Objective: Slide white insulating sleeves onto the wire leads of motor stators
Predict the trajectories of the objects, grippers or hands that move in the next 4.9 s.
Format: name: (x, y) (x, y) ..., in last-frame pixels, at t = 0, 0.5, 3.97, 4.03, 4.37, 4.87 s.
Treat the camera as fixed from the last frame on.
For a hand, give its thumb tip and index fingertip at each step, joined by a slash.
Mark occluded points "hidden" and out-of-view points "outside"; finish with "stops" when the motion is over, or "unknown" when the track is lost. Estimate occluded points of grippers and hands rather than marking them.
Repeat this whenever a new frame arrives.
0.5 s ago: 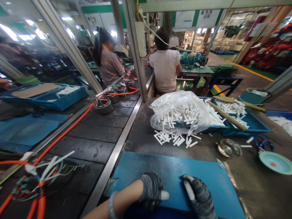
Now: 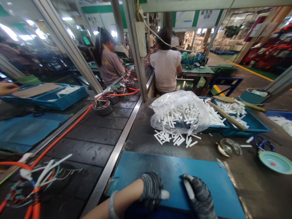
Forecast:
motor stator with orange cable: (102, 107) (102, 107) hidden hidden outside outside
right hand: (188, 183)/(184, 176) (188, 183)/(184, 176) (181, 185)/(174, 179) (174, 188)/(167, 181) (148, 200)/(146, 176) (163, 167)/(159, 162)

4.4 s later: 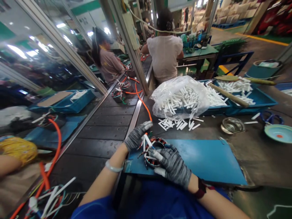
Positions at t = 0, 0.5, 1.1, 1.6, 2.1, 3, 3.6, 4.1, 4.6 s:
motor stator with orange cable: (156, 152) (160, 155) (158, 155) (160, 154) (161, 153) (167, 152) (166, 147) (169, 144) (169, 143)
white insulating sleeve: hidden hidden hidden hidden hidden hidden hidden (197, 133) (192, 150)
left hand: (145, 133)/(150, 124) (145, 146)/(148, 136) (160, 149)/(163, 139) (161, 147)/(163, 144) (162, 150)/(162, 151) (174, 153)/(170, 145) (162, 160)/(159, 148) (159, 164)/(165, 154) (162, 160)/(166, 153)
right hand: (155, 169)/(151, 152) (165, 145)/(161, 142) (171, 148)/(173, 147) (170, 152)/(162, 144) (160, 153)/(167, 153) (178, 149)/(177, 143) (186, 134)/(185, 129) (197, 134)/(195, 130) (188, 153)/(188, 148)

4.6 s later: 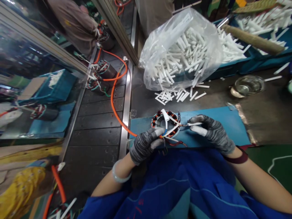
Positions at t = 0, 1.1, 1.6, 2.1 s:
white insulating sleeve: (195, 124) (187, 125) stops
left hand: (161, 138)/(165, 130) (162, 134)/(167, 126) (164, 137)/(166, 127) (171, 140)/(163, 128)
right hand: (190, 128)/(190, 122) (181, 124)/(182, 131) unknown

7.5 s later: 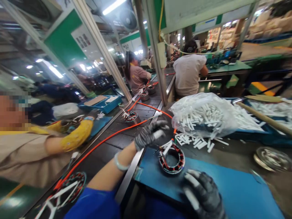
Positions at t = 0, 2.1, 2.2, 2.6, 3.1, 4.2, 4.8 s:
motor stator with orange cable: (172, 159) (181, 166) (181, 166) (180, 166) (182, 164) (180, 162) (178, 161)
left hand: (162, 134)/(168, 125) (179, 163)/(177, 160) (178, 162)/(176, 160) (176, 163)/(178, 161) (174, 164)/(178, 164) (167, 167)/(172, 160) (175, 176)/(179, 168)
right hand: (186, 183)/(179, 173) (179, 165)/(181, 165) (176, 162)/(183, 166) (182, 164)/(175, 157) (181, 163)/(178, 161) (190, 172)/(191, 167) (189, 176)/(190, 172)

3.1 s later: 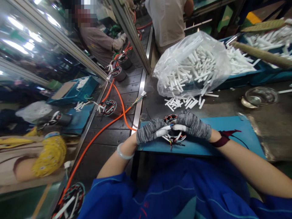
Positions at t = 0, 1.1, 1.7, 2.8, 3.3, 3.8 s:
left hand: (167, 130)/(171, 129) (161, 135)/(165, 127) (169, 141)/(172, 132) (171, 132)/(168, 125) (168, 133)/(168, 125) (172, 134)/(171, 126)
right hand: (173, 128)/(170, 127) (183, 132)/(183, 127) (182, 136)/(183, 132) (183, 127)/(182, 121) (169, 134)/(170, 133) (199, 106)/(198, 104)

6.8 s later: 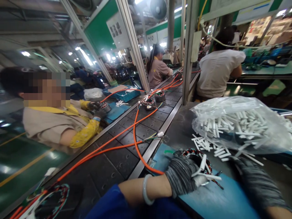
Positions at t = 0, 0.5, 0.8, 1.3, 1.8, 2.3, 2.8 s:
white insulating sleeve: hidden (226, 153) (242, 172) (222, 188) (216, 180) (220, 184) (216, 181)
right hand: (239, 167)/(231, 159) (232, 161)/(227, 155) (245, 188)/(241, 174) (225, 189)/(221, 183) (217, 185)/(212, 176) (222, 184)/(217, 175) (221, 183)/(218, 179)

